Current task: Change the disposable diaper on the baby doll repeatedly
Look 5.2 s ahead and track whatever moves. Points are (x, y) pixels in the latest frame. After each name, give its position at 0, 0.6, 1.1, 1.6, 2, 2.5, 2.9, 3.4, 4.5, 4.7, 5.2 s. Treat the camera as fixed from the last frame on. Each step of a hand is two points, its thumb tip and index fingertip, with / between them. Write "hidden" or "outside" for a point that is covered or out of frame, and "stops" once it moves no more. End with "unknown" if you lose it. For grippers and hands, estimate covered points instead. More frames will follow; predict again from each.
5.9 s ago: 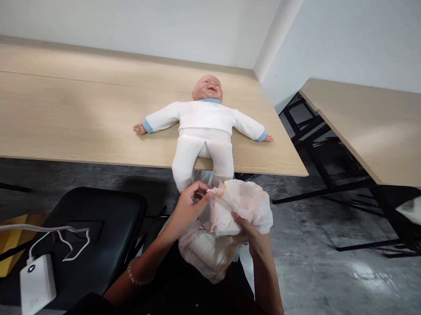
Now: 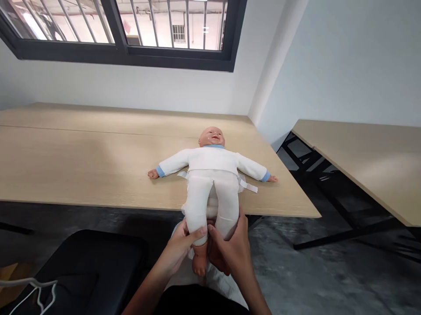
white disposable diaper: (212, 207) (212, 207) (218, 233) (217, 188) (217, 185) (218, 184) (217, 180) (219, 181) (216, 180) stops
left hand: (209, 227)/(205, 220) (197, 226)/(190, 216) (195, 232)/(194, 219) (192, 217)/(190, 210) (202, 173)/(202, 179) (189, 170)/(187, 175) (237, 196)/(238, 177) (242, 190)/(236, 182) (241, 189)/(237, 181) (241, 189)/(237, 180) (236, 189)/(236, 179)
right hand: (215, 223)/(236, 202) (241, 223)/(251, 204) (231, 230)/(219, 226) (223, 168)/(225, 167) (224, 162)/(225, 165) (222, 165)/(230, 163) (234, 164)/(239, 159) (248, 188)/(252, 188) (229, 170)/(240, 164) (225, 168)/(235, 163) (225, 168)/(229, 164)

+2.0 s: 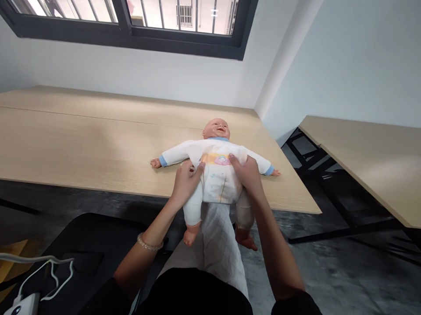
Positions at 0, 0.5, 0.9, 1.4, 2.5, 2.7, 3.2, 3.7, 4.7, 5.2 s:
left hand: (206, 164)/(206, 170) (193, 160)/(191, 166) (241, 189)/(243, 170) (246, 182)/(240, 175) (245, 182)/(241, 174) (245, 182)/(241, 173) (240, 182)/(240, 172) (187, 166)/(191, 162) (183, 169)/(180, 170) (193, 164)/(188, 158)
right hand: (230, 154)/(230, 158) (227, 157)/(234, 156) (239, 157)/(244, 152) (251, 182)/(255, 182) (234, 162)/(245, 157) (230, 160)/(240, 156) (230, 160)/(234, 156) (215, 181)/(216, 165) (203, 186)/(207, 165) (193, 178)/(197, 160)

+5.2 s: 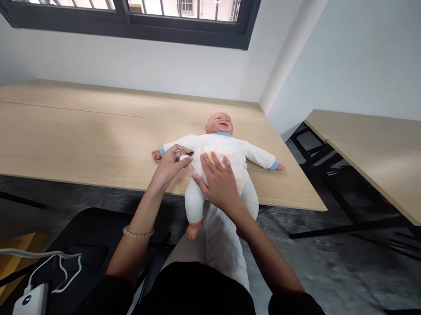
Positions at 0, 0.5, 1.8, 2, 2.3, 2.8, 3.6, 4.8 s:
left hand: (195, 159)/(189, 154) (207, 155)/(207, 148) (224, 177)/(225, 160) (224, 177)/(225, 162) (205, 182)/(201, 179) (206, 193)/(205, 196) (206, 195)/(203, 195) (206, 177)/(204, 182)
right hand: (194, 174)/(198, 155) (216, 165)/(216, 144) (240, 169)/(235, 157) (234, 171)/(227, 159) (244, 189)/(246, 180) (240, 198)/(238, 199) (234, 200)/(235, 197) (240, 180)/(240, 185)

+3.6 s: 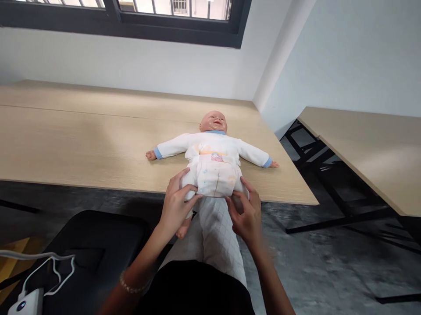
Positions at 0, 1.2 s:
left hand: (201, 193)/(198, 193) (200, 175)/(198, 180)
right hand: (228, 197)/(229, 194) (233, 177)/(234, 182)

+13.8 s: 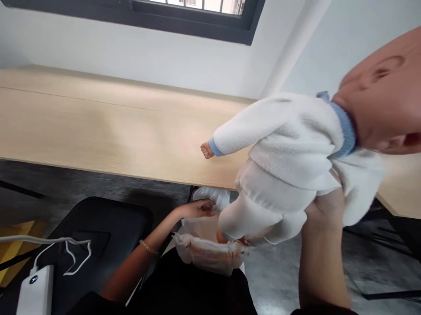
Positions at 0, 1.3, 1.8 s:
baby doll in white outfit: (299, 157) (226, 142) (223, 145)
right hand: (312, 154)/(308, 154) (241, 124)/(234, 129) (232, 126)/(223, 132)

